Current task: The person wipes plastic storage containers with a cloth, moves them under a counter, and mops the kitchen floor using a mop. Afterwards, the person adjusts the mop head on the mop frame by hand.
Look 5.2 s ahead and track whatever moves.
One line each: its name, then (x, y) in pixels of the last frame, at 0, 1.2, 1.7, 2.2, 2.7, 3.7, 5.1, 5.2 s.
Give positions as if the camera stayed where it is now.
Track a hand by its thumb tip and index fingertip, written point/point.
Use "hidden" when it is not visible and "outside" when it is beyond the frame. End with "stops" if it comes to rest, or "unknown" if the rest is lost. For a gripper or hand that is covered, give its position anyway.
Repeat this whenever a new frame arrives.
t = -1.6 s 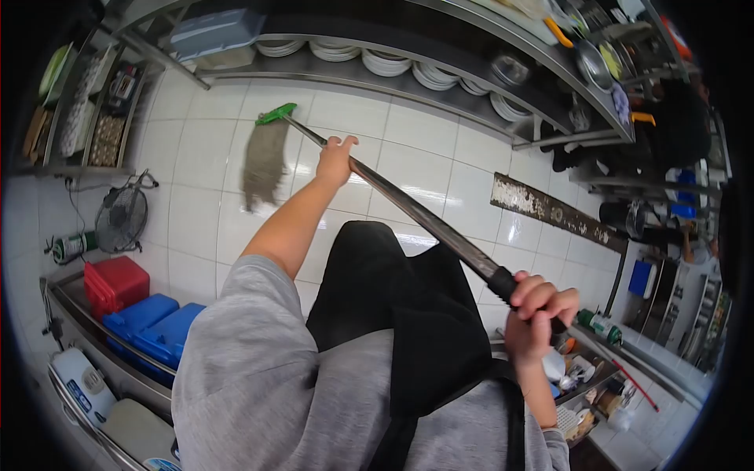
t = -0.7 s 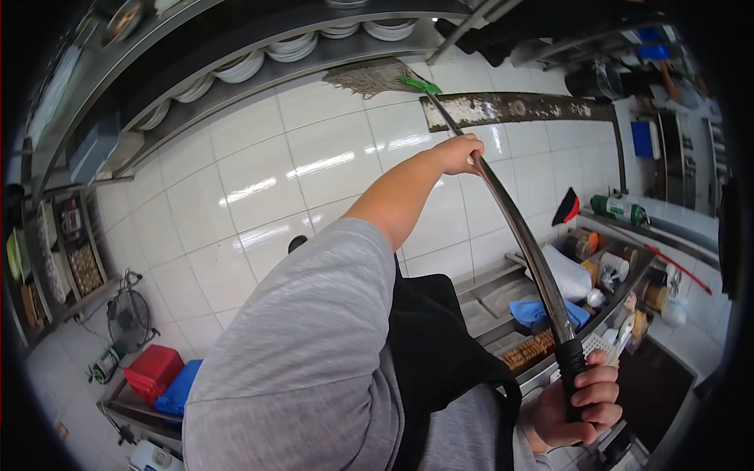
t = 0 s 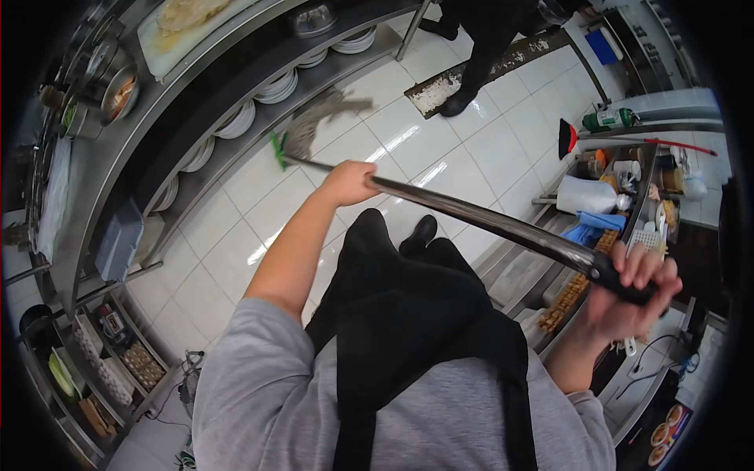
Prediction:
string mop with green clamp and metal handle: (383, 185) (597, 282) (613, 200) (610, 79) (639, 82) (629, 65) (633, 74) (636, 75)
left hand: (378, 190)/(364, 182) (553, 286)/(549, 279) (571, 203)/(570, 179) (525, 152)/(514, 133) (627, 105)/(634, 92) (620, 80)/(623, 79) (619, 81)/(625, 84) (620, 83)/(626, 86)

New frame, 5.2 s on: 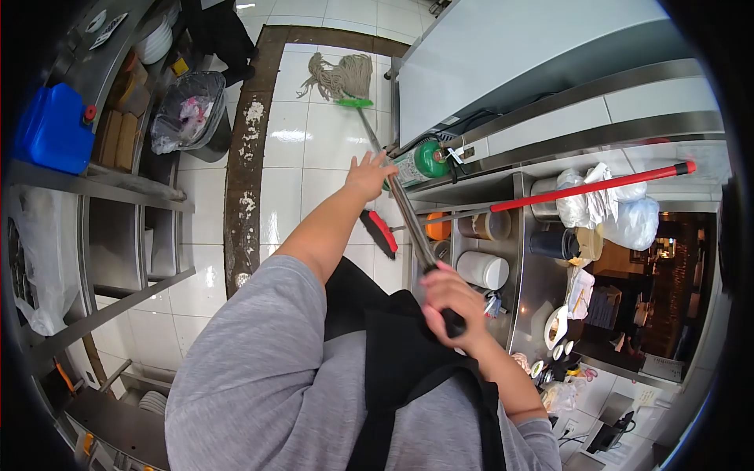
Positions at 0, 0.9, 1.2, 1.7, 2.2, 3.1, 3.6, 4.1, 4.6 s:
string mop with green clamp and metal handle: (391, 179) (417, 332) (421, 351) (411, 370) (361, 424) (340, 461) (317, 428) (280, 455) (140, 415)
left hand: (374, 190)/(393, 170) (414, 299)/(402, 295) (416, 319)/(408, 311) (402, 329)/(392, 326) (363, 362)/(354, 358) (343, 401)/(334, 403) (306, 450)/(300, 452) (281, 401)/(274, 406) (145, 380)/(143, 384)
right hand: (427, 305)/(434, 308) (650, 386)/(643, 376) (651, 392)/(643, 382) (641, 407)/(639, 398) outside unknown

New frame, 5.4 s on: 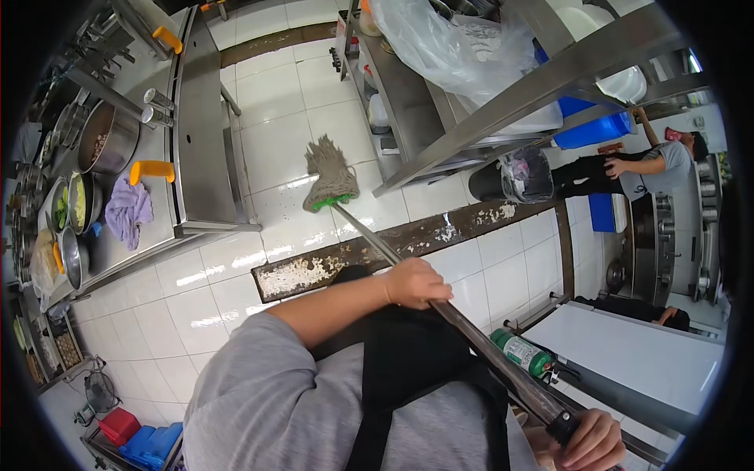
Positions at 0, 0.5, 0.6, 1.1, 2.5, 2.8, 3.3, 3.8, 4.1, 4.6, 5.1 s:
string mop with green clamp and metal handle: (395, 259) (361, 168) (368, 180) (401, 214) (380, 221) (368, 186) (394, 292) (351, 249) (309, 227) (418, 283) (409, 321)
left hand: (445, 301)/(438, 295) (373, 157)/(359, 162) (380, 168)/(367, 172) (410, 201)/(397, 203) (407, 206)/(397, 197) (401, 171)/(387, 171) (440, 318)/(437, 313) (352, 243)/(346, 239) (307, 214)/(298, 212) (415, 279)/(411, 270) (377, 300)/(365, 303)
right hand: outside (413, 270)/(414, 264) (434, 288)/(433, 284) (487, 367)/(492, 365) (519, 457)/(518, 438) (414, 366)/(435, 357) outside (543, 421)/(541, 405) (427, 343)/(425, 339) (589, 462)/(589, 449) (613, 395)/(612, 382)

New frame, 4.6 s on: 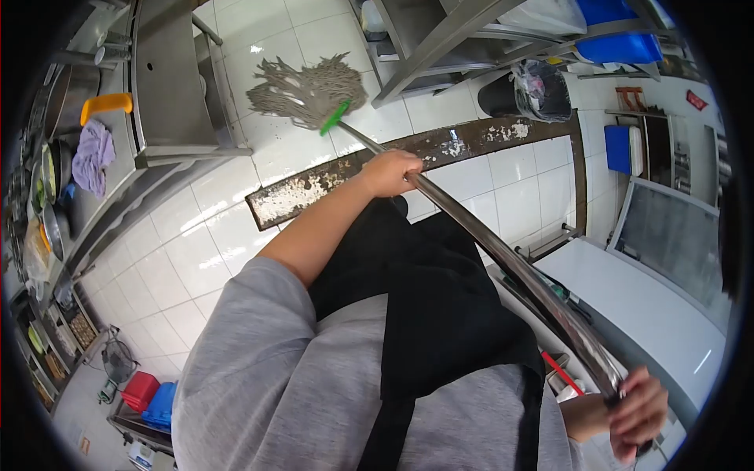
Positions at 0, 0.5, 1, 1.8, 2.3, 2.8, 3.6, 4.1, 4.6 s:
string mop with green clamp and metal handle: (418, 180) (407, 232) (462, 255) (546, 233) (511, 229) (511, 211) (509, 242) (508, 229) (519, 204)
left hand: (417, 185)/(412, 174) (373, 212)/(359, 216) (432, 229)/(415, 234) (546, 223)/(536, 213) (565, 251)/(557, 245) (510, 228)/(501, 220) (495, 229)/(491, 222) (502, 226)/(500, 220) (520, 197)/(511, 196)
right hand: (623, 455)/(625, 434) (656, 362)/(655, 344) (673, 362)/(679, 350) unknown

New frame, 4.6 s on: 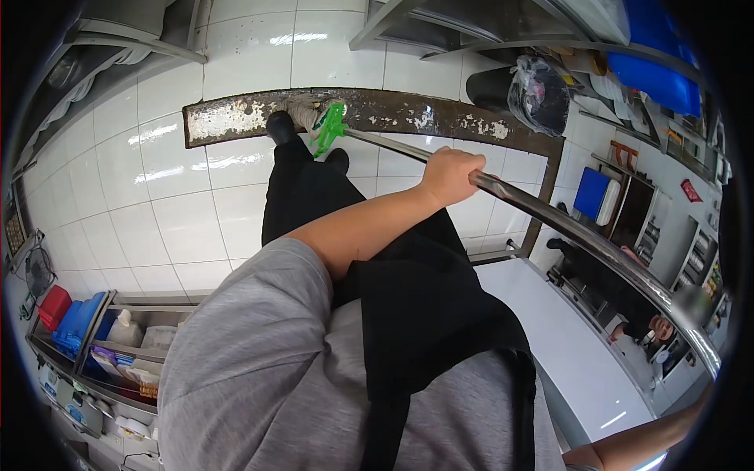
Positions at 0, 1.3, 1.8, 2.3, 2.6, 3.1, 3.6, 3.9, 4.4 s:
string mop with green clamp and metal handle: (481, 180) (418, 71) (451, 1) (523, 158) (540, 128) (486, 93) (495, 48) (502, 12) outside
left hand: (482, 178)/(470, 172) (415, 133)/(415, 121) (328, 49)/(328, 38) (190, 168)/(184, 157) (143, 11)/outside unknown

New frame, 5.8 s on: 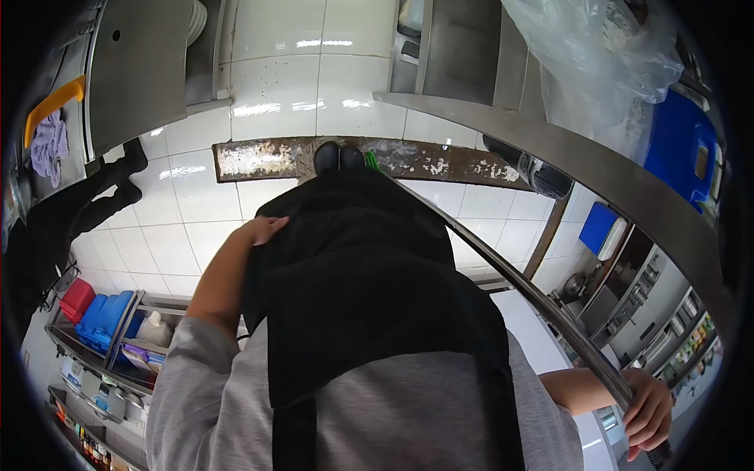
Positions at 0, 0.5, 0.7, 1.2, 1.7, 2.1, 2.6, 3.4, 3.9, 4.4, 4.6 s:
string mop with green clamp and metal handle: (477, 244) (485, 250) (492, 259) (475, 281) (520, 302) (544, 288) (549, 370) (482, 316) (493, 333) (494, 343) (498, 336)
left hand: (289, 221)/(282, 221) (265, 214)/(265, 208) (257, 214)/(256, 209) (242, 192)/(242, 189) (261, 202)/(260, 199) (293, 180)/(294, 173) (378, 257)/(383, 246) (513, 331)/(503, 327) (505, 322)/(492, 319) (489, 342)/(482, 330) (492, 339)/(485, 327)
right hand: (624, 461)/(640, 441) (632, 451)/(647, 433) (625, 460)/(641, 442) outside (606, 459)/(616, 447) (652, 391)/(659, 383) (615, 414)/(608, 414) (592, 455)/(592, 454) outside/(579, 470) outside (584, 466)/(583, 463)

